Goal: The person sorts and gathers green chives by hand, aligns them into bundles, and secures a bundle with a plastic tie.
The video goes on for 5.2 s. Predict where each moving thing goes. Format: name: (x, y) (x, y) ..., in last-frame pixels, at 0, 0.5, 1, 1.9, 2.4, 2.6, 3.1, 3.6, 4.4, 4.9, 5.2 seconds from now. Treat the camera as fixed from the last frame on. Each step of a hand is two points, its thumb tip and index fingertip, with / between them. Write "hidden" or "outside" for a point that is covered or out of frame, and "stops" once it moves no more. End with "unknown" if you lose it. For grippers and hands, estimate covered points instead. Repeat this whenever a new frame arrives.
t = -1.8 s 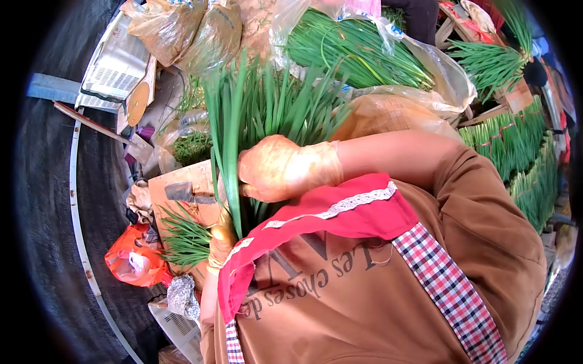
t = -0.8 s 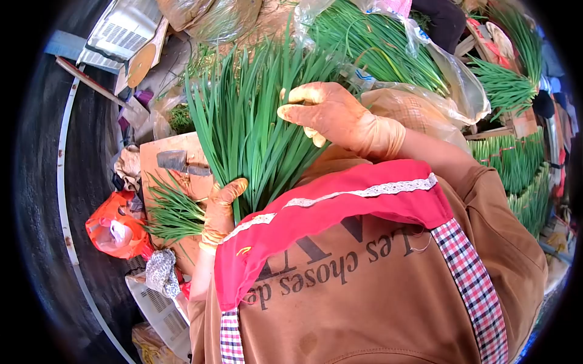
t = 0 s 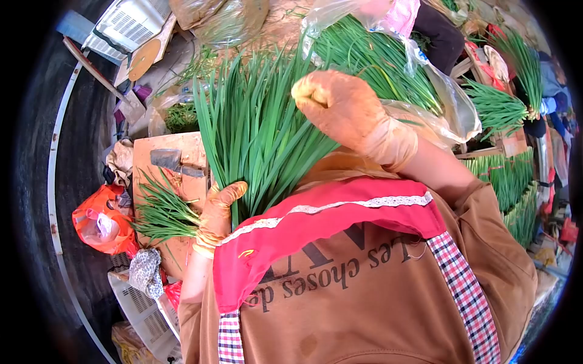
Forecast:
bunch of green chives: (253, 132) (254, 131) (249, 134) (251, 144) (275, 131) (266, 133) (215, 114) (241, 132) (197, 82) (233, 96) (226, 100)
left hand: (242, 186)/(244, 172) (241, 186)/(243, 173) (231, 184)/(239, 171) (231, 185)/(238, 171) (248, 187)/(252, 178) (238, 180)/(242, 176) (250, 214)/(245, 195) (226, 205)/(226, 206) (179, 86)/(196, 79) (214, 118)/(236, 102) (210, 138)/(219, 125)
right hand: (304, 102)/(299, 95) (318, 79)/(308, 76) (313, 114)/(314, 119) (260, 110)/(261, 106) (291, 5)/outside (369, 119)/(380, 143) (226, 171)/(222, 153) (281, 174)/(273, 166) (194, 58)/(194, 74) (244, 107)/(230, 98) (253, 132)/(237, 114)

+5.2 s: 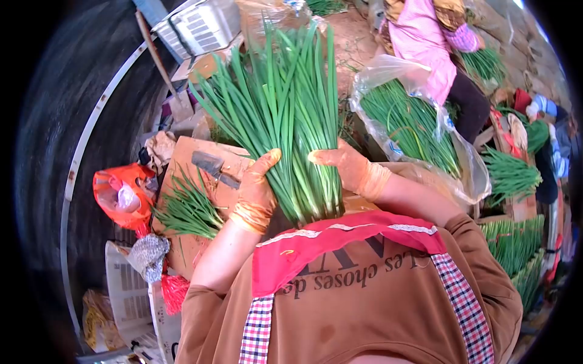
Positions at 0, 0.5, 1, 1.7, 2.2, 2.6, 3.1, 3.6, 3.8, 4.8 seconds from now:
bunch of green chives: (287, 127) (196, 161) (183, 213) (181, 214) (185, 211) (183, 211) (187, 213) stops
orange tote bag: (124, 196) (124, 196) (124, 196) (124, 196) (124, 196) (124, 196) (124, 196) (117, 191) (115, 188) (119, 195)
left hand: (277, 151)/(284, 144) (170, 171)/(169, 162) (173, 213)/(175, 211) (176, 223)/(168, 229) (181, 225)/(171, 226) (186, 225)/(171, 229) (150, 229)/(153, 229) (106, 199)/(107, 195) (92, 202)/(93, 197) (102, 229)/(116, 222)
right hand: (312, 156)/(301, 139) (177, 177)/(175, 170) (174, 215)/(179, 210) (198, 228)/(176, 205) (208, 220)/(205, 219) (213, 228)/(209, 221) (202, 220)/(188, 211) (209, 181)/(200, 177) (208, 175)/(202, 171) (233, 169)/(227, 166)

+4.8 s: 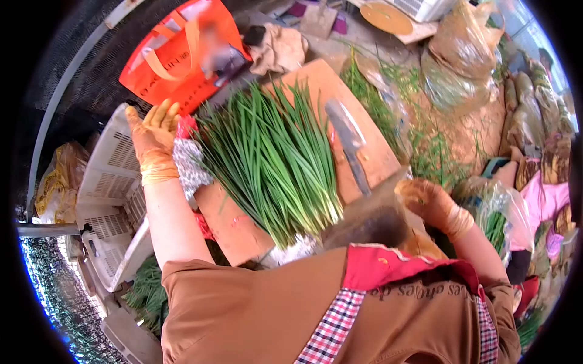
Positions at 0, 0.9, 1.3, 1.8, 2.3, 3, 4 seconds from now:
few loose chive stalks: hidden hidden hidden hidden (507, 244) (519, 239) hidden
left hand: (130, 109)/(160, 105) (282, 244)/(270, 233) (300, 216)/(308, 223) (341, 274)/(354, 283) (462, 282)/(453, 286) (520, 245)/(517, 239) (285, 191)/(278, 195)
right hand: (407, 204)/(402, 191) (458, 244)/(455, 235) (459, 263)/(456, 253) (458, 275)/(454, 266) (490, 263)/(477, 255) (513, 275)/(502, 273) (465, 249)/(468, 234)

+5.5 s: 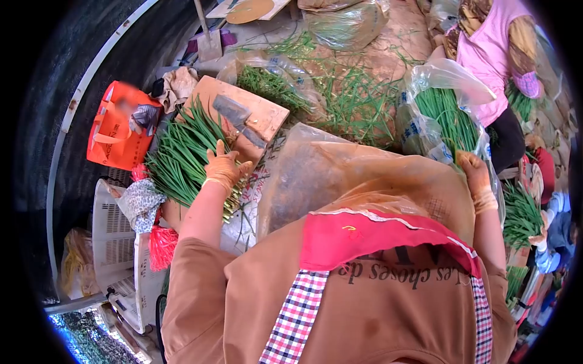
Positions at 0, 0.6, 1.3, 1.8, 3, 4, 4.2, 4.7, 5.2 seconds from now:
bunch of green chives: hidden hidden hidden hidden hidden (442, 158) (441, 159) (457, 161) (470, 160)
clear plastic bag of chives: (446, 118) (446, 118) (461, 149) (449, 147) (451, 148) (456, 150) stops
left hand: (249, 165)/(234, 154) (230, 135)/(223, 115) (348, 51)/(368, 28) (430, 164)/(429, 160) (418, 178)/(420, 178) (442, 166)/(437, 167) (447, 170)/(442, 170) (463, 164)/(455, 170) (470, 159)/(464, 171)
right hand: (462, 160)/(458, 155) (469, 165)/(467, 161) (471, 226)/(476, 232) (463, 188)/(467, 188) (452, 192)/(463, 163) (466, 189)/(461, 196) (459, 190)/(452, 193) (472, 194)/(464, 183) (494, 182)/(468, 168)

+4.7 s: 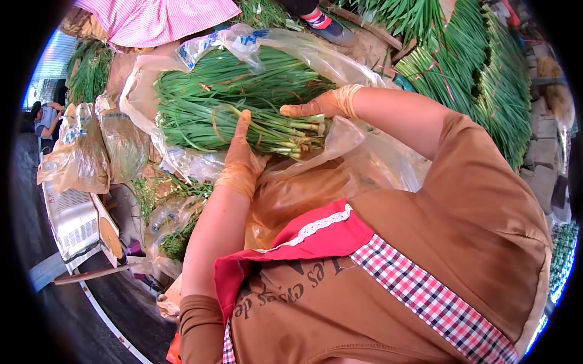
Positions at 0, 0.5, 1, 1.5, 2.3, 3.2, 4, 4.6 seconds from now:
bunch of green chives: (239, 127) (222, 141) (221, 158) (214, 152) (200, 178) (183, 224) (135, 290) (152, 306)
left hand: (246, 112)/(259, 114) (227, 125)/(250, 128) (233, 167)/(238, 161) (227, 162)/(237, 156) (217, 199)/(231, 191) (194, 248)/(218, 214) (268, 308)/(250, 295) (162, 309)/(139, 291)
right hand: (290, 121)/(282, 103) (251, 119)/(238, 138) (282, 149)/(266, 143) (277, 167)/(277, 152) (308, 101)/(294, 88) (234, 251)/(226, 235) (194, 334)/(174, 308) (180, 323)/(173, 308)

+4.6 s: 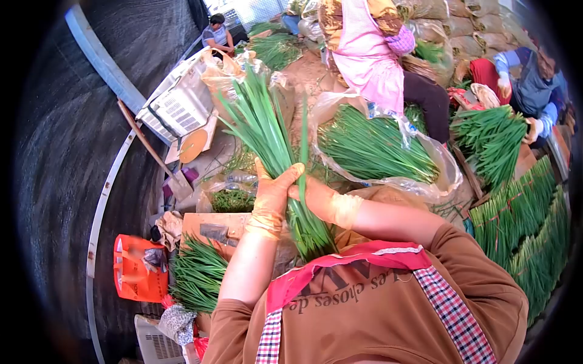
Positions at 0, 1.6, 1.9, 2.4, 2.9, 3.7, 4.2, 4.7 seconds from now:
bunch of green chives: (281, 164) (287, 137) (283, 145) hidden hidden (253, 171) (256, 172) (236, 182)
left hand: (298, 167)/(278, 153) (310, 155)/(306, 135) (304, 168)/(306, 143) unknown
right hand: (283, 189)/(278, 185) (283, 98)/(260, 75) (276, 80)/(261, 76) unknown

